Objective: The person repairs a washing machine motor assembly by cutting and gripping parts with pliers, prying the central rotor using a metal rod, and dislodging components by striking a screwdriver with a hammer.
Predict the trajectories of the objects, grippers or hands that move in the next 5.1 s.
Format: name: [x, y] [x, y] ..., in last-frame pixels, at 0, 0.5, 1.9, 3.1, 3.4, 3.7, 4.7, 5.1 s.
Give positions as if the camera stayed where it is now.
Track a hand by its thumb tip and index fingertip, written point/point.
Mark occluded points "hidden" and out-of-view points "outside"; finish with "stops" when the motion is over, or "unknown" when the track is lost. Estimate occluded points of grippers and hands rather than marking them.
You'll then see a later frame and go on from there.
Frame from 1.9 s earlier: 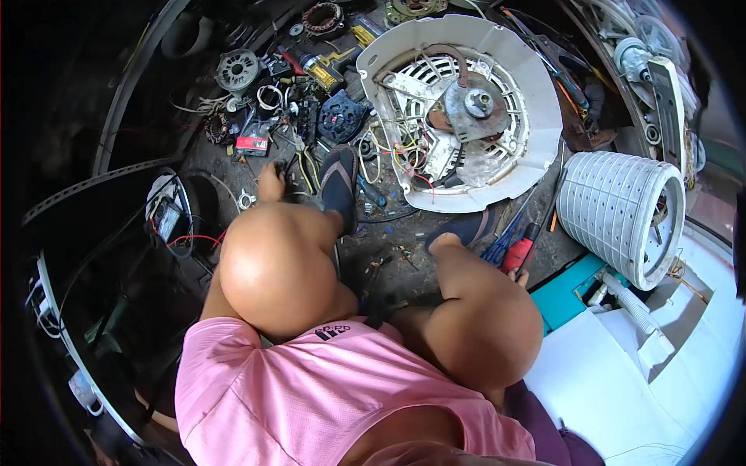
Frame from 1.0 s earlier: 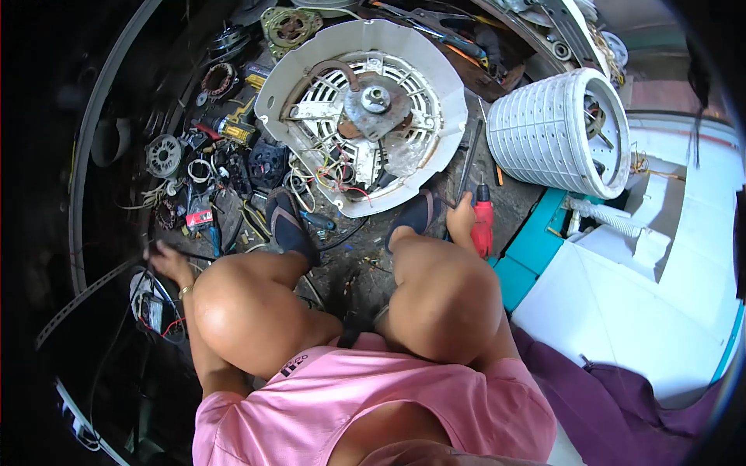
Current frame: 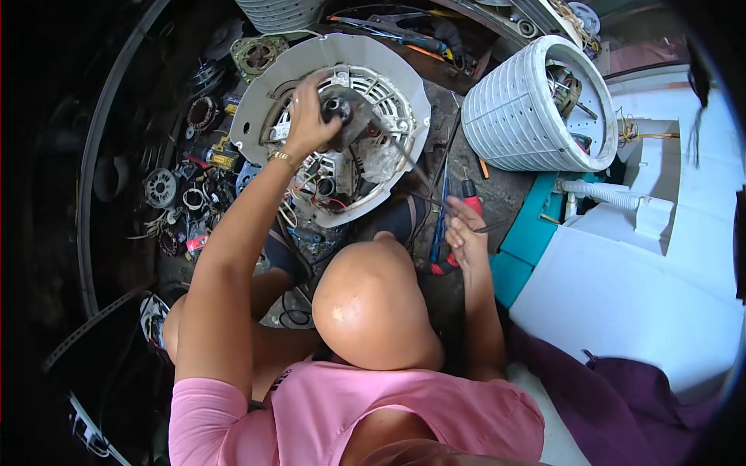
metal T-handle socket wrench: [403, 155] [389, 164] [401, 145] [409, 179] [401, 180] [402, 163] [378, 152] [375, 149]
left hand: [339, 114]/[328, 77] [337, 124]/[341, 100] [346, 120]/[334, 98] [380, 141]/[384, 138] [368, 143]/[367, 142] [377, 137]/[382, 133] [339, 115]/[348, 108] [211, 163]/[205, 153]
right hand: [454, 217]/[449, 199] [427, 206]/[421, 194] [465, 166]/[461, 181] [497, 206]/[509, 195] [454, 181]/[458, 167] [420, 182]/[432, 174] [405, 183]/[409, 182] [413, 184]/[411, 187]

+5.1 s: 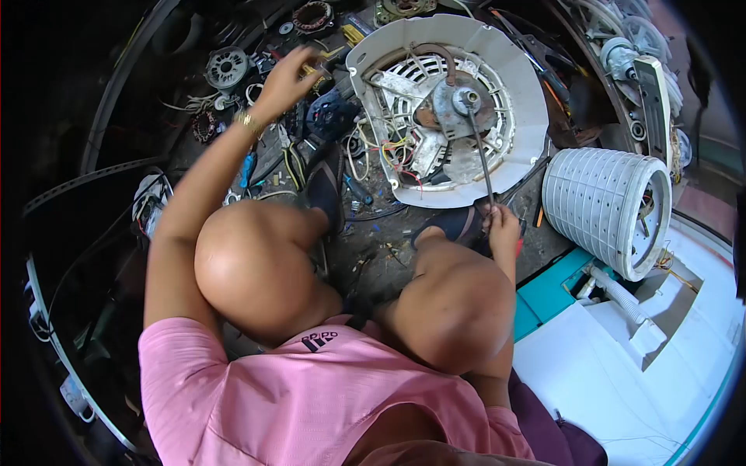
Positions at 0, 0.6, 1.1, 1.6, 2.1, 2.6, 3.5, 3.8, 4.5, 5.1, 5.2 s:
metal T-handle socket wrench: [481, 157] [488, 226] [500, 225] [514, 224] [530, 222] stops
small metal shaft coupling: [466, 100] [466, 100] [466, 100] [466, 100] [467, 99] [466, 99] outside [282, 32] hidden hidden hidden
long screwdriver with blue and black handle: [356, 188] [356, 188] [323, 155] [508, 211] [493, 207] [488, 193] [515, 229] [525, 209] [527, 208] [478, 248] [479, 234]
left hand: [320, 73]/[319, 59] [304, 144]/[308, 142] [279, 119]/[288, 113] [462, 104]/[511, 74] [462, 120]/[479, 89] [464, 121]/[478, 91] [410, 19]/outside [302, 40]/[285, 33] [364, 26]/[368, 7] [441, 66]/[436, 40] [445, 59]/[451, 42]
right hand: [495, 207]/[490, 206] [497, 253]/[502, 248] [528, 188]/[526, 176] [505, 237]/[521, 214] [497, 225]/[510, 207] [492, 202]/[498, 186] [514, 230]/[521, 213] [520, 214]/[529, 197] [524, 216]/[535, 194] [467, 252]/[483, 240] [471, 243]/[488, 231]

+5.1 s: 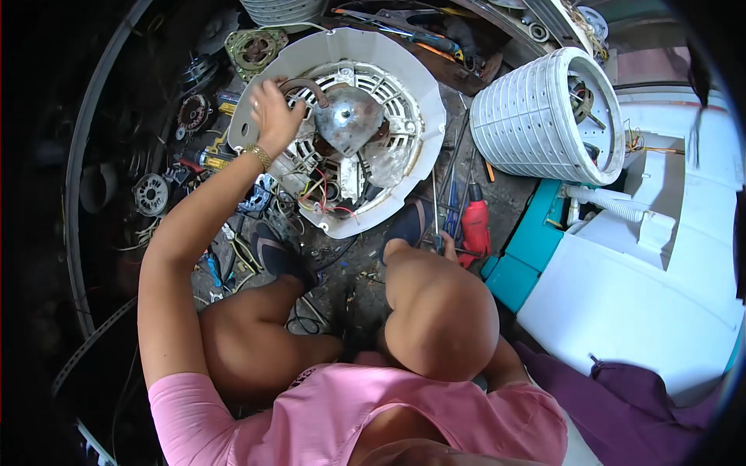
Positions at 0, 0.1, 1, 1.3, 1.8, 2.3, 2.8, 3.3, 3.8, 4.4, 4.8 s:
long screwdriver with blue and black handle: [438, 236] [433, 223] [434, 213] [435, 215] [441, 219] [441, 219] [448, 213] [550, 259] outside [198, 238] [206, 258]
white washing machine base with motor: [338, 132] [338, 132] [338, 132] [338, 132] [338, 132] [324, 163] [329, 169] stops
left hand: [301, 99]/[283, 80] [302, 91]/[298, 72] [329, 158]/[342, 129] [318, 165]/[322, 149] [336, 240]/[332, 237] [308, 282]/[317, 269] [326, 237]/[346, 213] [457, 168]/[512, 140] [298, 19]/[279, 9] [204, 254]/[197, 249] [220, 273]/[214, 271]
right hand: [430, 246]/[438, 227] [430, 236]/[439, 216] [433, 235]/[444, 212] [435, 232]/[444, 213] [412, 168]/[429, 140] [452, 214]/[455, 214] [436, 222]/[445, 212] [542, 232]/[520, 207] [467, 227]/[466, 224] [469, 207]/[484, 196] [461, 224]/[487, 204]

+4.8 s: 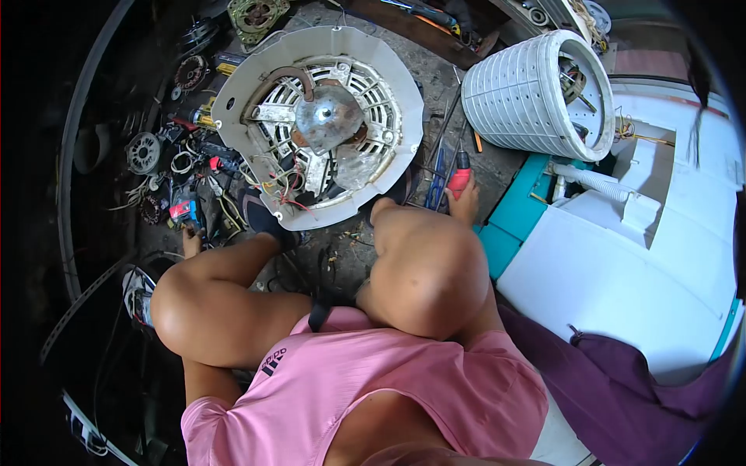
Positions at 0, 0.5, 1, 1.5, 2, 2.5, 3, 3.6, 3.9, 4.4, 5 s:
long screwdriver with blue and black handle: [194, 213] [186, 192] [186, 192] [186, 192] [186, 192] [186, 192] [186, 192] [186, 192] [186, 192] [186, 192] [141, 230]
claw hammer: hidden hidden [445, 123] [590, 148] [597, 284] [529, 233] [436, 102] [458, 95] [469, 105] [441, 102] [463, 108]
white washing machine base with motor: [318, 126] [318, 126] [318, 126] [318, 126] [318, 126] [318, 126] [321, 123] [326, 130] [380, 114] [334, 128] [327, 135]
left hand: [206, 229]/[200, 228] [201, 212]/[194, 211] [195, 205]/[184, 201] [146, 168]/[148, 155] [132, 226]/[130, 183] [120, 219]/[117, 172] [155, 165]/[163, 158] [234, 190]/[242, 148] [150, 160]/[147, 147] [195, 254]/[192, 253] [151, 225]/[140, 220]
right hand: [446, 189]/[473, 172] [424, 136]/[429, 130] [434, 128]/[444, 124] [596, 139]/[576, 131] [607, 266]/[594, 218] [522, 186]/[530, 179] [401, 106]/[431, 97] [440, 95]/[459, 91] [451, 106]/[466, 102] [420, 96]/[435, 90] [451, 98]/[463, 98]

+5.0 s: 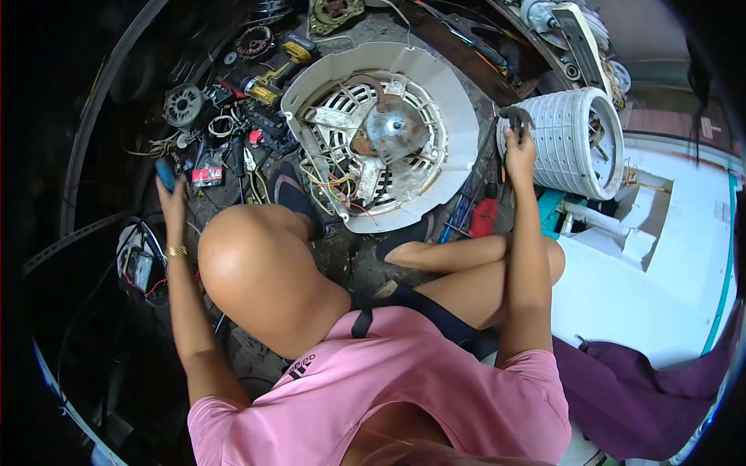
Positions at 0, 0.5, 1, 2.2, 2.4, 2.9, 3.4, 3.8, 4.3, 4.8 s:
long screwdriver with blue and black handle: [167, 177] [455, 41] [424, 42] [481, 86] [482, 96] [483, 101] [458, 109] [506, 102] [491, 93] [486, 91]
claw hammer: [514, 137] [534, 146] [534, 132] [534, 141] [556, 126] [558, 121] [555, 135] [583, 162] [576, 156] [575, 143]
left hand: [179, 175]/[167, 167] [489, 20]/[484, 22] [449, 47]/[440, 50] [497, 102]/[494, 85] [494, 109]/[495, 93] [495, 116]/[499, 97] [469, 121]/[475, 101] [520, 121]/[520, 102] [508, 111]/[502, 89] [503, 109]/[500, 86]
right hand: [507, 127]/[513, 129] [537, 133]/[531, 140] [538, 118]/[531, 122] [537, 131]/[525, 131] [559, 116]/[545, 116] [563, 112]/[551, 120] [550, 139]/[544, 140] [595, 152]/[580, 150] [584, 145]/[571, 145] [580, 132]/[567, 132]

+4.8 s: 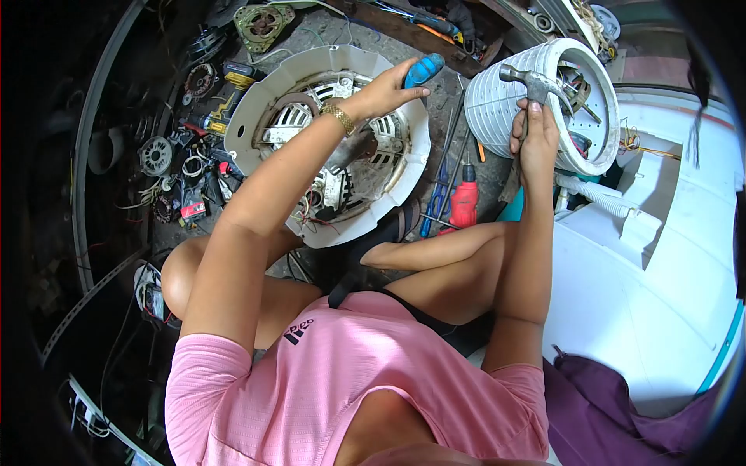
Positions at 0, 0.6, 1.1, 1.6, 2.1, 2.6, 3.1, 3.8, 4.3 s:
long screwdriver with blue and black handle: [418, 73] [408, 71] [403, 70] [393, 88] [381, 88] [346, 52] [251, 61] [270, 122] [285, 128]
claw hammer: [529, 119] [515, 101] [512, 99] [456, 74] [463, 91] [509, 119] [428, 165] hidden hidden
left hand: [432, 94]/[428, 66] [422, 92]/[418, 61] [418, 87]/[414, 58] [405, 104]/[403, 81] [395, 116]/[392, 93] [364, 70]/[356, 57] [266, 79]/[257, 73] [275, 134]/[259, 118] [285, 153]/[280, 139]
right hand: [534, 103]/[517, 105] [513, 84]/[497, 90] [510, 84]/[493, 91] [444, 68]/[458, 70] [464, 74]/[478, 89] [505, 118]/[499, 120] [431, 158]/[431, 147] [455, 196]/[470, 199] [437, 201]/[446, 199]

